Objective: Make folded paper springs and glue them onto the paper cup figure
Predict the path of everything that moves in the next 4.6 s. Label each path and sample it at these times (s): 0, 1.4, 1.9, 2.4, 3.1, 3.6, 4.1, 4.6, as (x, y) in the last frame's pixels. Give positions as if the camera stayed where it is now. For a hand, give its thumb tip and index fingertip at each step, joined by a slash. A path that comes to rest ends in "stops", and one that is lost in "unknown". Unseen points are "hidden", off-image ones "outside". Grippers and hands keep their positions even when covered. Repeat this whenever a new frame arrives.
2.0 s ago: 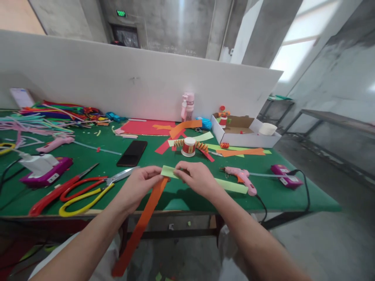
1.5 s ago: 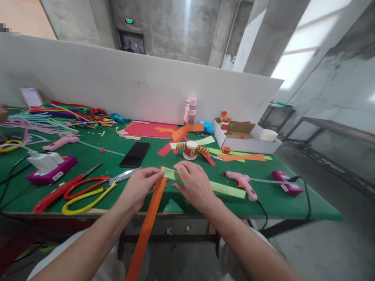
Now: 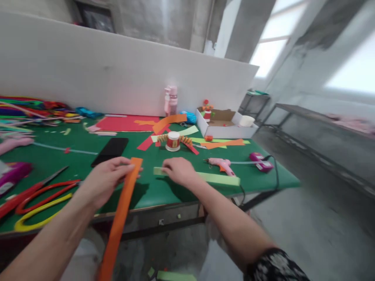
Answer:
orange paper strip: (122, 212) (142, 220) (137, 226) (133, 217) (130, 229) stops
light green paper strip: (202, 176) (172, 175) stops
pink hot glue gun: (222, 164) (207, 145) (179, 159) (178, 166) stops
left hand: (143, 166)/(137, 165) (160, 170)/(155, 170) (156, 170)/(154, 173) (156, 168)/(152, 171) (157, 170)/(154, 174) stops
right hand: (161, 169)/(162, 172) (207, 147)/(203, 153) (181, 168)/(180, 167) (179, 177)/(177, 176) (180, 173)/(176, 170) stops

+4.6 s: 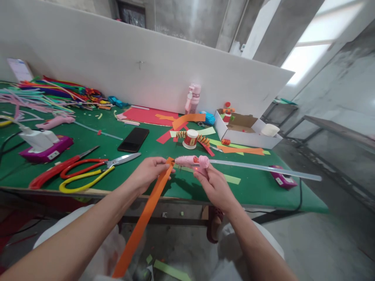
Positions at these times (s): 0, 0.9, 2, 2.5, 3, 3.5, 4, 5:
orange paper strip: (145, 215) (145, 216) (146, 218) (140, 216) (142, 205) (142, 203) (136, 199) (130, 207)
light green paper strip: (193, 171) (193, 171) (193, 171) (193, 171) (193, 171) (193, 171) (210, 169) (171, 189)
pink hot glue gun: (195, 162) (195, 162) (204, 159) (214, 159) (245, 168) (228, 159) (235, 166) (235, 166)
left hand: (176, 165)/(173, 167) (176, 165)/(173, 167) (173, 164)/(174, 164) (174, 160)/(170, 162) (173, 164)/(170, 162) (173, 165)/(170, 163) (165, 158)/(162, 159) (162, 157)/(157, 160)
right hand: (195, 171)/(191, 166) (196, 171)/(191, 165) (204, 162)/(200, 166) (213, 161)/(212, 166) (246, 166)/(248, 177) (219, 158)/(220, 160) (175, 167)/(179, 160) (165, 175)/(170, 181)

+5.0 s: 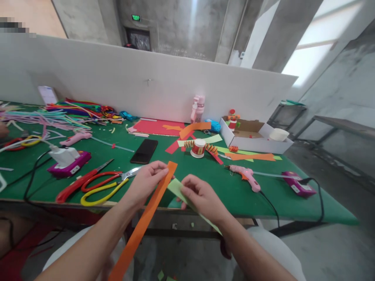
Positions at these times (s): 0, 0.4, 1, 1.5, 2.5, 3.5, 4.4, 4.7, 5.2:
orange paper strip: (145, 219) (163, 206) (159, 211) (149, 217) (147, 219) (180, 210) (189, 214) stops
light green paper strip: (196, 208) (217, 202) (202, 196) (184, 187) (184, 186) (213, 160) (213, 163) (217, 163) (220, 164)
left hand: (173, 168)/(168, 172) (191, 166)/(185, 169) (186, 173)/(178, 177) (178, 179)/(175, 183) (177, 181)/(177, 181) (189, 161)/(184, 163) (189, 162)/(184, 166) (189, 162)/(184, 166) (183, 170)/(189, 170)
right hand: (178, 187)/(183, 193) (197, 177)/(198, 183) (186, 181)/(188, 186) (177, 180)/(180, 187) (177, 179)/(178, 183) (190, 160)/(187, 163) (189, 165)/(186, 167) (188, 167)/(185, 167) (194, 165)/(196, 168)

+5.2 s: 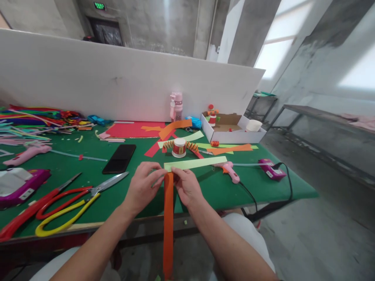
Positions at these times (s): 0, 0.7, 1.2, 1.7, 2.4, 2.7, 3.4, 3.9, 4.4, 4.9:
orange paper strip: (169, 222) (164, 226) (120, 120) (145, 126) (132, 154) (140, 160) (137, 158) (136, 160) (132, 161) (126, 163)
light green paper strip: (196, 163) (196, 164) (200, 163) (198, 162) (182, 151) (183, 152) (186, 155) (197, 149) (210, 166) (157, 230)
left hand: (161, 174)/(167, 172) (165, 177)/(167, 175) (165, 171)/(162, 174) (165, 169)/(158, 174) (165, 171)/(162, 170) (166, 172)/(162, 175) (169, 175)/(165, 175) (170, 175)/(165, 176) (167, 175)/(161, 179) (170, 175)/(166, 177)
right hand: (171, 167)/(173, 169) (170, 168)/(168, 168) (168, 169)/(165, 169) (167, 171)/(163, 172) (162, 174)/(167, 177) (163, 175)/(168, 178) (168, 175)/(170, 175) (170, 175)/(169, 174) (171, 180)/(163, 177) (169, 174)/(168, 172)

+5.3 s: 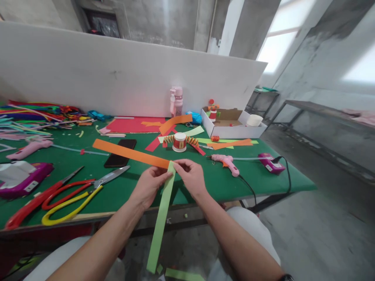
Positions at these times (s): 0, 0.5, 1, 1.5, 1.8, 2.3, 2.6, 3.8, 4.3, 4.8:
orange paper strip: (132, 155) (128, 144) (145, 135) (152, 125) (149, 125) (161, 219) (180, 210) (115, 205) (115, 185) (142, 142)
light green paper strip: (162, 214) (146, 215) (149, 196) (99, 203) (107, 201) (110, 202) (121, 181) (121, 131) (139, 128) (199, 117)
left hand: (175, 172)/(173, 166) (174, 171)/(171, 172) (168, 172)/(165, 179) (167, 169)/(166, 170) (169, 170)/(169, 168) (168, 171)/(173, 171) (162, 171)/(174, 166) (167, 170)/(162, 175) (164, 173)/(161, 176) (157, 160)/(157, 162)
right hand: (173, 164)/(172, 164) (172, 167)/(172, 166) (170, 170)/(170, 171) (168, 169)/(168, 173) (169, 169)/(170, 173) (173, 168)/(174, 172) (176, 164)/(176, 165) (169, 169)/(168, 167) (167, 171)/(167, 168) (177, 159)/(176, 161)

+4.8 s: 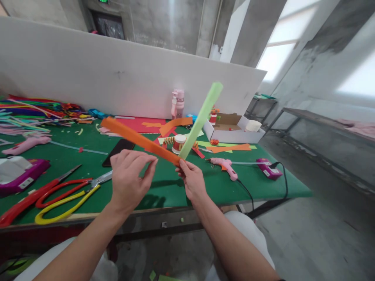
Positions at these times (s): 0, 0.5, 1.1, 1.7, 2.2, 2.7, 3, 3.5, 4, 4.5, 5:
orange paper strip: (142, 142) (133, 139) (134, 144) (126, 152) (133, 149) (132, 147) (134, 147) (130, 146) (123, 147) (143, 143) (115, 158)
light green paper strip: (200, 120) (193, 123) (191, 119) (189, 117) (198, 132) (154, 220) (150, 219) (142, 220) (141, 203) (143, 201) (152, 208)
left hand: (158, 161)/(157, 163) (172, 161)/(167, 160) (174, 162)/(168, 164) (175, 167)/(170, 165) (176, 171)/(171, 169) (177, 170)/(171, 170) (179, 170)/(172, 171) (176, 171)/(171, 171) (169, 172)/(166, 170) (172, 178)/(163, 187) (171, 170)/(167, 168)
right hand: (177, 160)/(176, 163) (169, 160)/(169, 161) (171, 160)/(170, 161) (172, 161)/(170, 161) (176, 157)/(175, 161) (171, 165)/(171, 164) (170, 164)/(168, 166) (173, 164)/(166, 168) (168, 166)/(164, 171) (171, 164)/(167, 168) (169, 164)/(165, 167)

